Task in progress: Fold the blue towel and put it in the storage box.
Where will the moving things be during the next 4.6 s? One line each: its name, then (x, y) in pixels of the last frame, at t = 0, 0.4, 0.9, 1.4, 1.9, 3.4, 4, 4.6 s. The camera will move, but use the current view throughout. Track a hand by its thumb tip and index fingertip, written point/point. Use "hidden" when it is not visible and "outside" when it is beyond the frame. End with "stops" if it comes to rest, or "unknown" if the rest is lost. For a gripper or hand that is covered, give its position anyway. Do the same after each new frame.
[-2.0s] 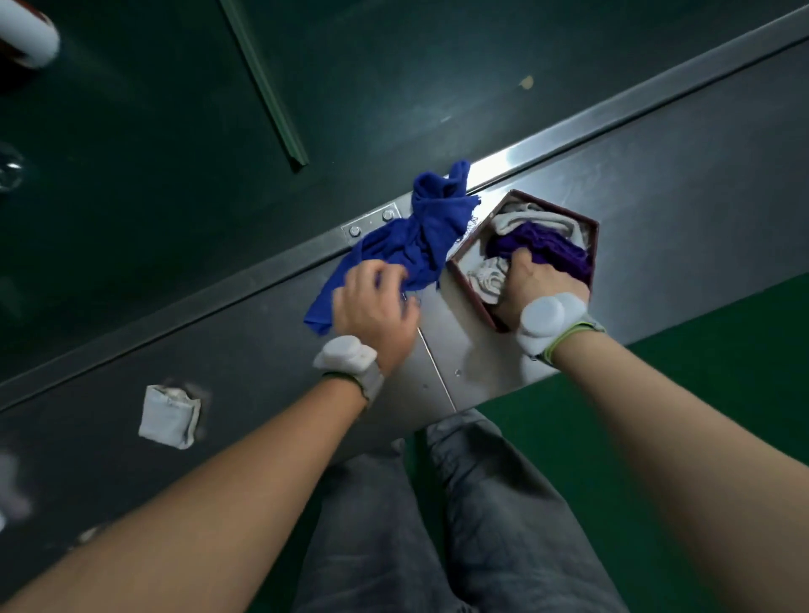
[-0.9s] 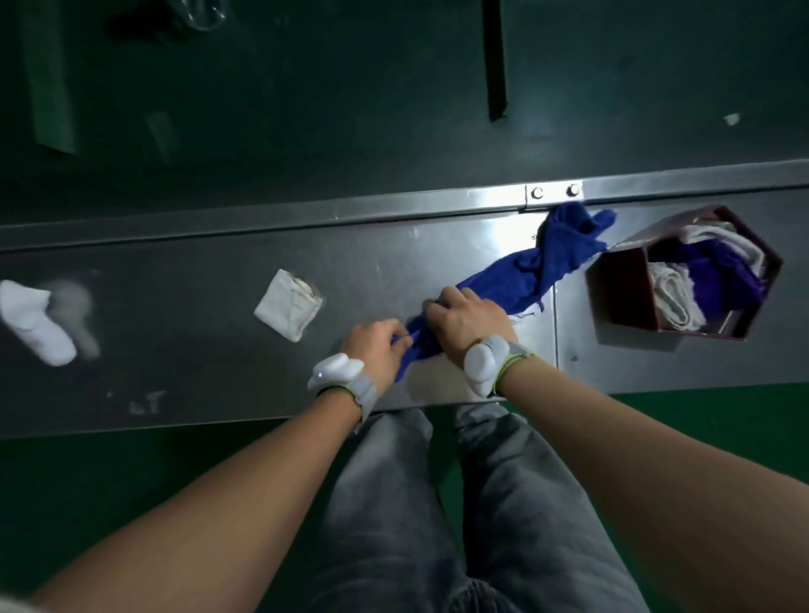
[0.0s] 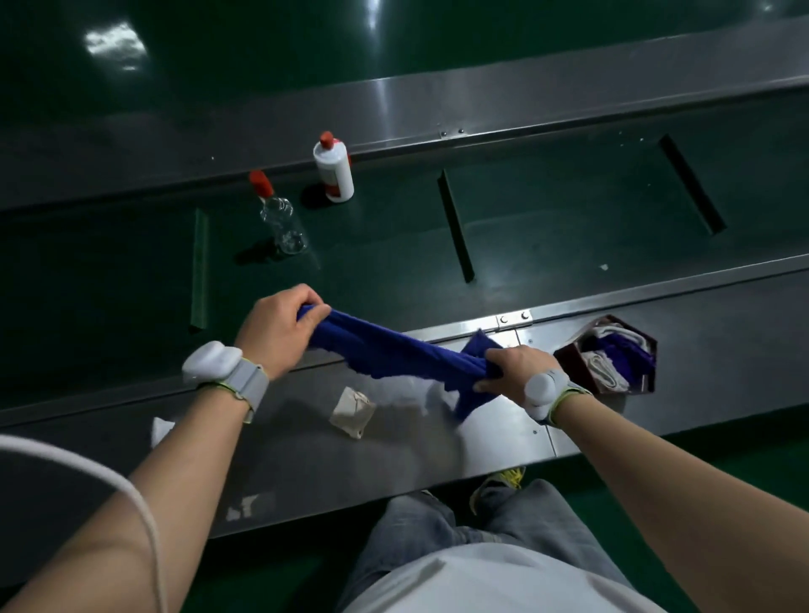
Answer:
blue towel: (398, 355) (420, 350) (430, 384) (442, 349) (451, 253) (466, 419) (458, 415) (462, 423)
left hand: (324, 308)/(321, 312) (319, 309)/(304, 318) (410, 338)/(416, 337) (427, 348)/(430, 355) (392, 180)/(401, 167) (429, 392)/(424, 382) (438, 462)/(432, 472) (422, 451)/(408, 445)
right hand: (474, 384)/(489, 373) (527, 366)/(544, 362) (419, 362)/(408, 322) (455, 287)/(453, 292) (546, 158)/(547, 171) (497, 367)/(498, 372) (501, 442)/(512, 458) (513, 448)/(521, 441)

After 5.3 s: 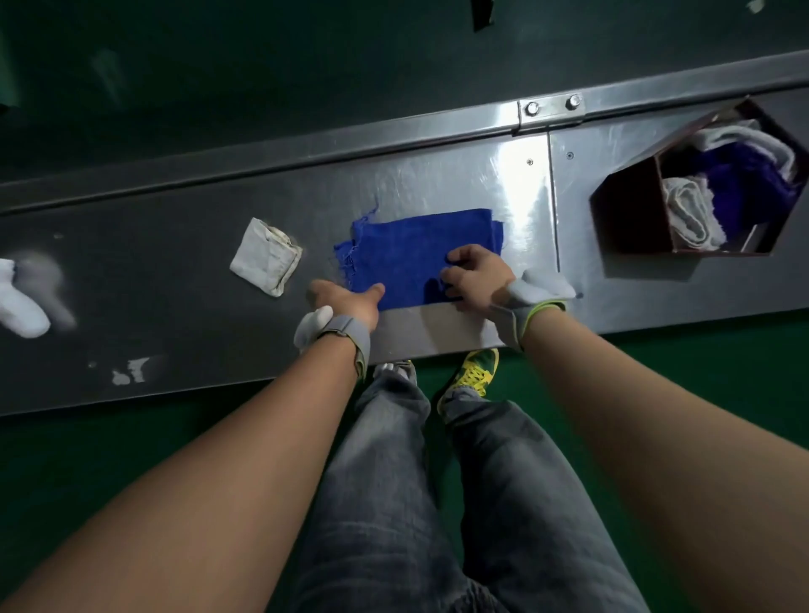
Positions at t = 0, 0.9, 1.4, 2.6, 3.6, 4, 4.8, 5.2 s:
blue towel: (417, 255) (462, 259) (490, 302) (742, 185) (755, 165) (743, 157) (700, 164) (671, 157)
left hand: (379, 282)/(335, 296) (436, 262)/(414, 260) (472, 324)/(472, 308) (703, 171)/(709, 176) (705, 170)/(697, 152) (698, 170)/(683, 152) (695, 233)/(675, 219) (696, 248)/(671, 226)
right hand: (445, 273)/(447, 264) (503, 250)/(510, 264) (499, 309)/(500, 310) (759, 176)/(736, 195) (764, 155)/(774, 158) (761, 151)/(783, 140) (708, 180)/(707, 144) (692, 162)/(707, 149)

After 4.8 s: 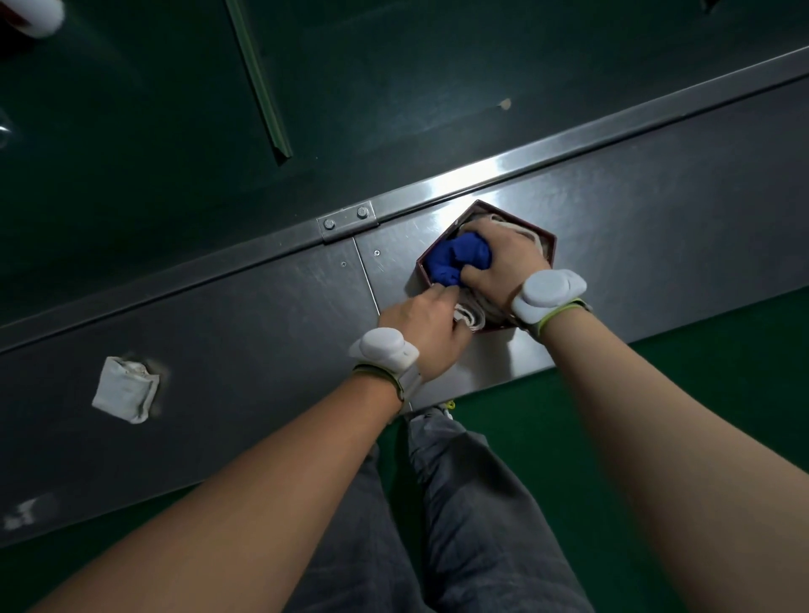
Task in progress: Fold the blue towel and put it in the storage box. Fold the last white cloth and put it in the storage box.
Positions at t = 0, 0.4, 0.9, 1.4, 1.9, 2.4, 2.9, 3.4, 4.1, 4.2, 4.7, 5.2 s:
folded white cloth: (125, 389) (125, 389) (125, 389) (125, 389) (125, 389) (122, 385) (214, 368) (490, 289) (502, 277) (496, 277) (509, 272) (506, 279)
left hand: (464, 316)/(454, 303) (473, 327)/(459, 306) (467, 331)/(451, 313) (446, 352)/(453, 324) (169, 407)/(174, 396) (103, 404)/(102, 386) (200, 370)/(208, 374) (445, 303)/(447, 283) (448, 304)/(437, 291) (446, 293)/(421, 283) (458, 297)/(443, 308) (482, 306)/(464, 311)
right hand: (464, 270)/(463, 237) (466, 248)/(478, 234) (458, 257)/(460, 252) (457, 265)/(464, 254) (210, 359)/(234, 328) (130, 399)/(145, 405) (205, 385)/(227, 360) (498, 295)/(507, 296) (498, 287)/(529, 256) (497, 286)/(524, 268) (513, 281)/(536, 273) (506, 292)/(516, 273)

